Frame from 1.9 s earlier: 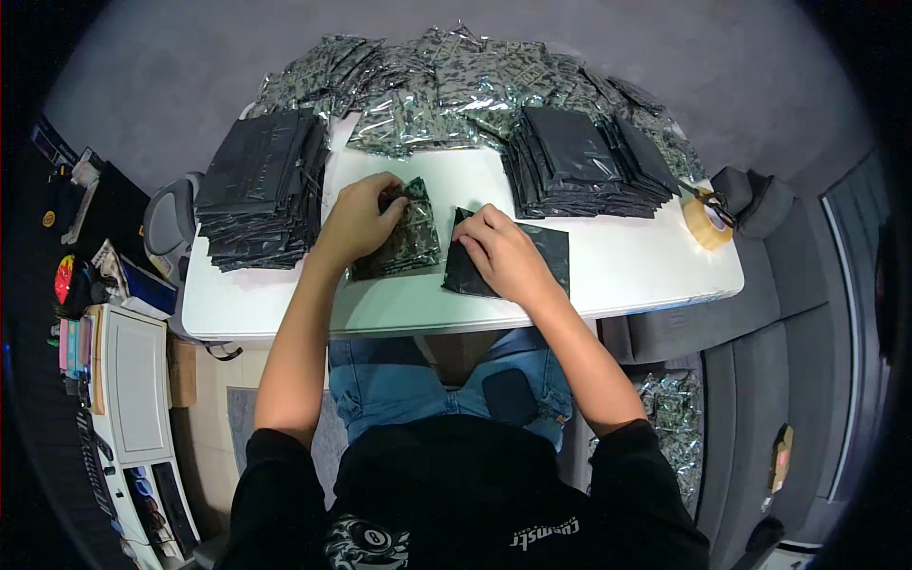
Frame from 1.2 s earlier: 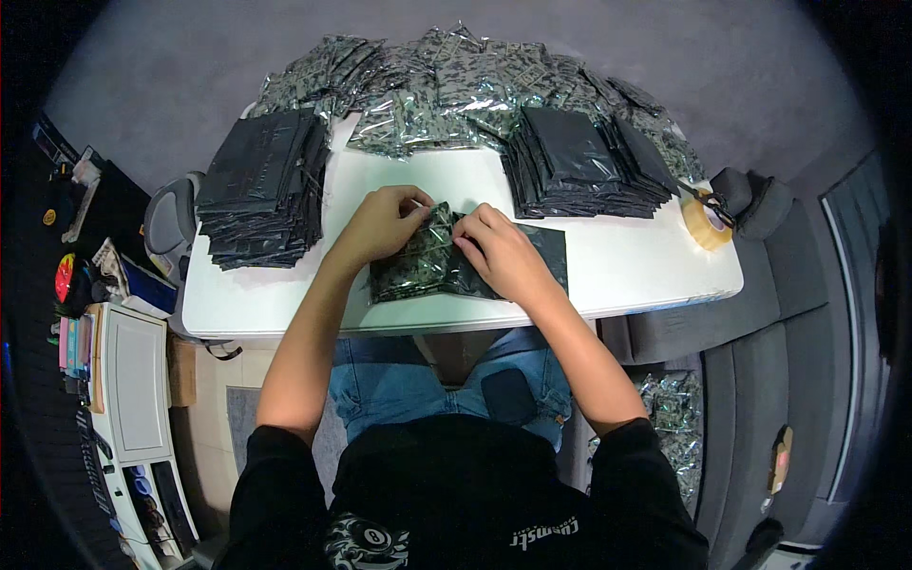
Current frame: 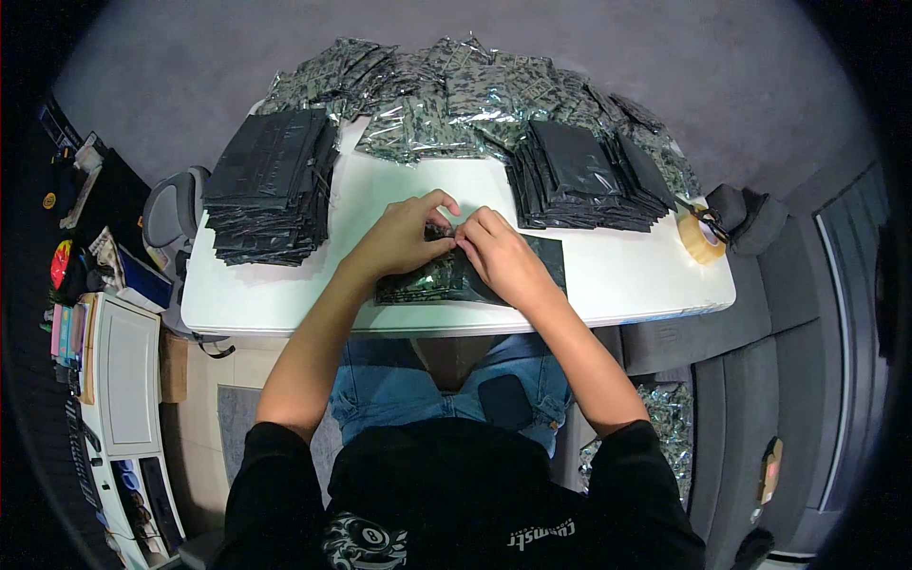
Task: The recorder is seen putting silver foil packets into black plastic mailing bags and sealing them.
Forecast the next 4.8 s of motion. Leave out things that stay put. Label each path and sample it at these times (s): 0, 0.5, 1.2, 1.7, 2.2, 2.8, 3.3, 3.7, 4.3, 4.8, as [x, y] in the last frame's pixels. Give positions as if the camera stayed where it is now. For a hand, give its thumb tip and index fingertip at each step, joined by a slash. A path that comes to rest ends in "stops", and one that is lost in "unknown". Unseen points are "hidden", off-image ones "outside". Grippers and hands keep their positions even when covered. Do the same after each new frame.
silver foil packet: [420, 268] [413, 272] [416, 274] [411, 276] [417, 273] [427, 271] [424, 269] [422, 279] [387, 269] [359, 265]
black plastic mailing bag: [507, 268] [506, 272] [507, 273] [503, 277] [513, 268] [516, 267] [506, 267] [503, 268] [486, 257] [472, 267]
left hand: [448, 235]/[450, 216] [441, 231]/[443, 212] [443, 239]/[438, 213] [440, 238]/[435, 212] [412, 247]/[397, 245] [425, 261]/[425, 249] [419, 256]/[417, 245] [418, 270]/[418, 257] [380, 236]/[384, 245] [351, 239]/[353, 240]
right hand: [459, 245]/[466, 237] [461, 248]/[463, 240] [460, 247]/[458, 237] [459, 250]/[454, 239] [454, 247]/[458, 236] [464, 243]/[470, 230] [460, 238]/[465, 224] [461, 237]/[463, 224] [426, 266]/[437, 254] [416, 251]/[445, 248]

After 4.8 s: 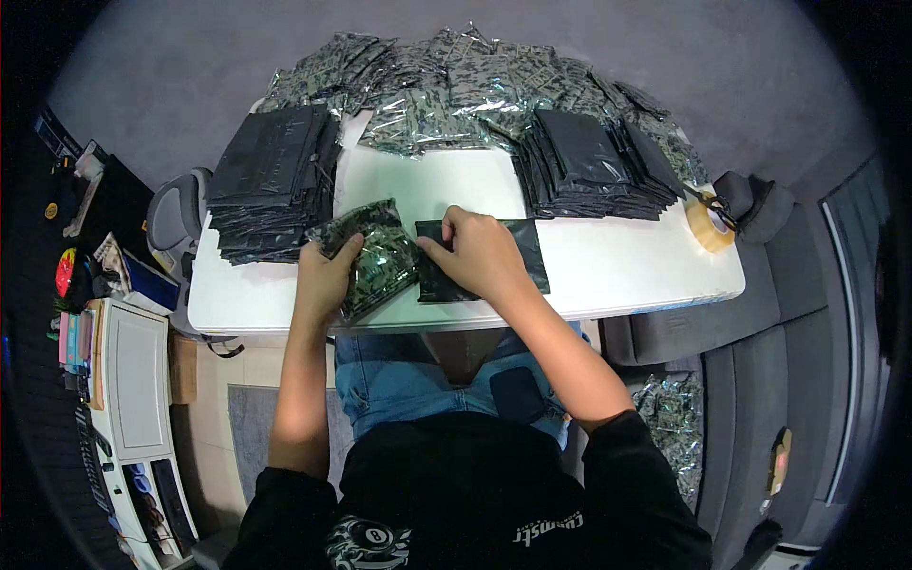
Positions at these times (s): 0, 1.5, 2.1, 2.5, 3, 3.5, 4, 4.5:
silver foil packet: [368, 259] [416, 272] [420, 279] [418, 281] [423, 281] [423, 278] [419, 279] [408, 283]
black plastic mailing bag: [482, 259] [509, 264] [514, 260] [515, 262] [517, 263] [517, 260] [517, 256] [509, 254]
left hand: [359, 234]/[361, 234] [417, 218]/[417, 214] [437, 229]/[437, 226] [431, 247]/[436, 234] [449, 243]/[446, 227] [450, 242]/[443, 218] [417, 247]/[415, 242] [423, 241]/[419, 240]
right hand: [425, 244]/[453, 241] [455, 239]/[458, 232] [457, 240]/[459, 221] [464, 239]/[474, 227] [462, 240]/[471, 230] [457, 246]/[464, 235] [452, 245]/[457, 232] [441, 247]/[446, 235]

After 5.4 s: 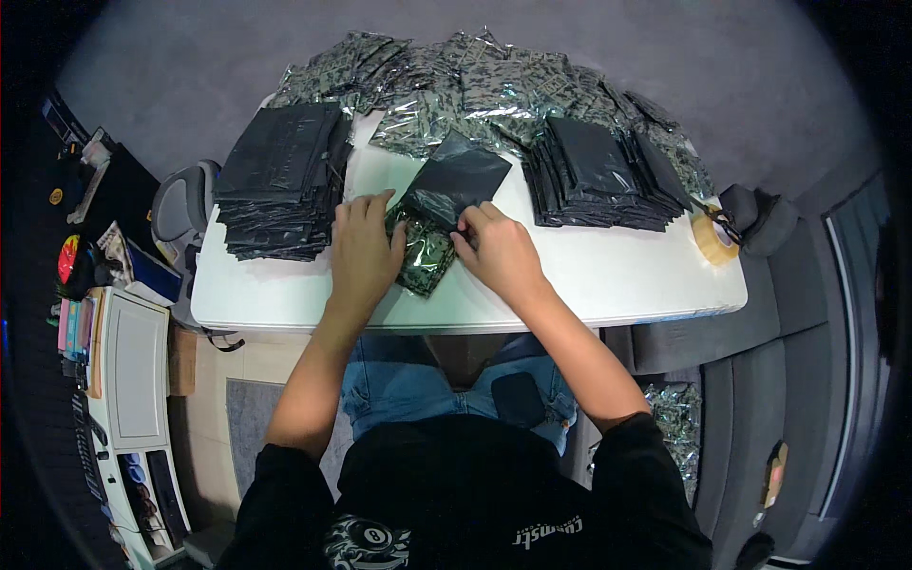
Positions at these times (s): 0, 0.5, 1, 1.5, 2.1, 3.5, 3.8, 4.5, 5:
silver foil packet: [419, 249] [425, 244] [435, 234] [438, 231] [438, 232] [456, 217] [435, 189] [438, 177] [460, 183]
black plastic mailing bag: [456, 182] [457, 177] [474, 172] [479, 175] [487, 172] [473, 169] [470, 169] [463, 159] [466, 180]
left hand: [398, 224]/[391, 198] [404, 276]/[437, 242] [421, 255]/[443, 225] [418, 255]/[439, 228] [411, 246]/[434, 226] [439, 230]/[451, 206] [431, 196]/[428, 196] [447, 202]/[442, 211] [426, 174]/[421, 168]
right hand: [459, 237]/[467, 230] [459, 232]/[466, 230] [466, 228]/[469, 226] [469, 228]/[474, 226] [435, 192]/[437, 183] [481, 209]/[488, 210] [475, 193]/[491, 198] [456, 200]/[463, 198] [479, 177]/[490, 188]

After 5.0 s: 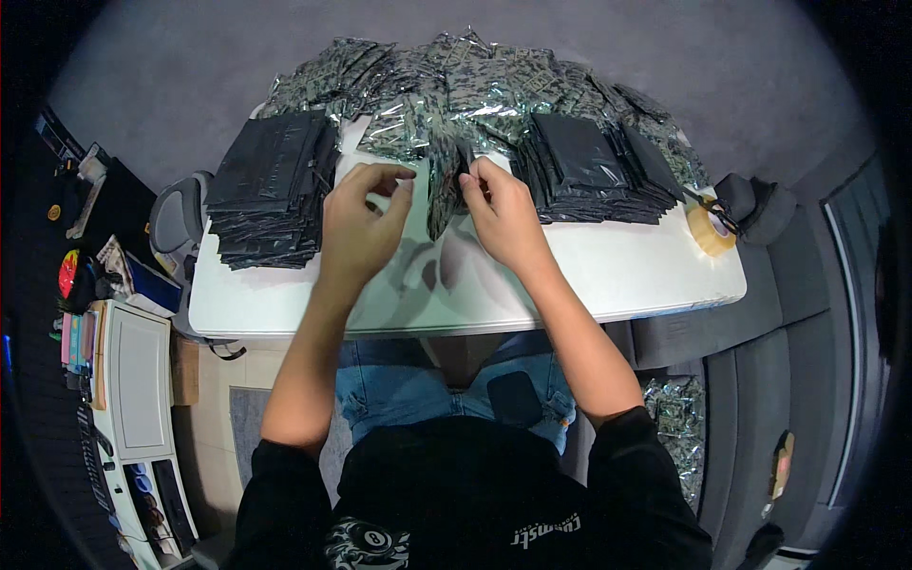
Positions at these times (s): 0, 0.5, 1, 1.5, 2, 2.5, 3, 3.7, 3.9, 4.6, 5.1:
silver foil packet: [443, 185] [454, 166] [473, 174] [464, 161] [464, 158] [461, 154] hidden hidden hidden hidden hidden
black plastic mailing bag: [449, 181] [440, 188] [464, 184] [453, 204] [452, 212] [459, 227] [456, 183] [461, 199] [473, 198] [470, 252] [451, 241]
left hand: [407, 178]/[403, 172] [440, 138]/[425, 162] [430, 168]/[443, 148] [441, 190]/[434, 172] [429, 189]/[421, 168] [414, 174]/[413, 156] [410, 171]/[408, 152] [414, 190]/[410, 166] [422, 192]/[414, 176] [388, 265]/[406, 239] [420, 252]/[418, 233]
right hand: [461, 178]/[473, 188] [472, 148]/[478, 162] [474, 158]/[473, 174] [487, 147]/[480, 133] [502, 186]/[502, 170] [504, 171]/[508, 154] [503, 160]/[508, 147] [509, 176]/[513, 157] [511, 158]/[517, 146] [518, 228]/[525, 218] [495, 221]/[491, 191]

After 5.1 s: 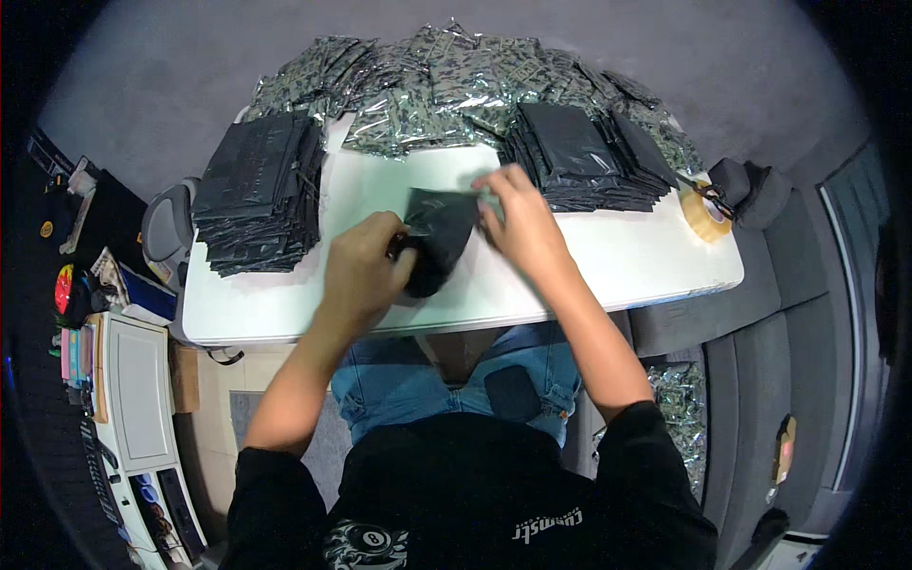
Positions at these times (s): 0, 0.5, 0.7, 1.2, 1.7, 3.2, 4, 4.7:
black plastic mailing bag: [439, 238] [435, 226] [440, 218] [439, 220] [446, 229] [449, 216] [438, 190] [442, 183]
left hand: [408, 250]/[405, 231] [381, 227]/[403, 196] [380, 236]/[398, 211] [376, 226]/[382, 214] [408, 185]/[417, 182] [423, 238]/[438, 205] [399, 199]/[397, 178] [394, 163]/[386, 151]
right hand: [482, 215]/[477, 186] [479, 274]/[479, 267] [491, 262]/[481, 252] [493, 269]/[491, 263] [452, 295]/[440, 246] [475, 255]/[478, 245] [483, 199]/[493, 186] [485, 156]/[496, 143]

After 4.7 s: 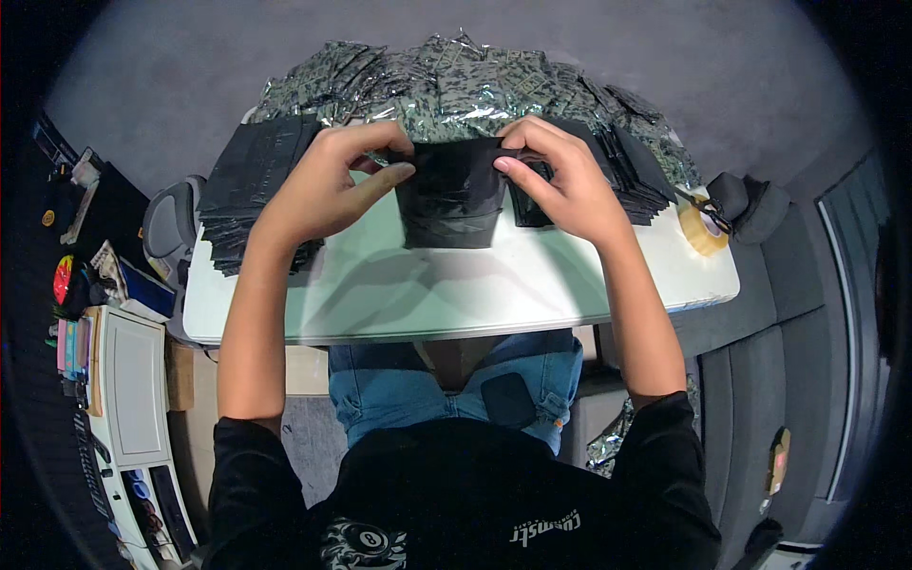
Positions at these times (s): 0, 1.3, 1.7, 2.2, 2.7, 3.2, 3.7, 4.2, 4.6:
black plastic mailing bag: [452, 192] [447, 245] [449, 242] [449, 242] [450, 247] [442, 223] [439, 253] [441, 249] [450, 252]
left hand: [405, 171]/[399, 158] [423, 236]/[439, 198] [420, 243]/[436, 200] [417, 276]/[441, 234] [407, 218]/[400, 217] [425, 198]/[419, 173] [383, 278]/[414, 250] [426, 281]/[426, 234] [403, 281]/[400, 244]
right hand: [496, 168]/[507, 155] [455, 242]/[454, 200] [455, 245]/[450, 206] [468, 264]/[445, 245] [479, 267]/[471, 233] [459, 216]/[478, 180] [487, 303]/[459, 276] [445, 269]/[445, 226] [453, 271]/[471, 230]

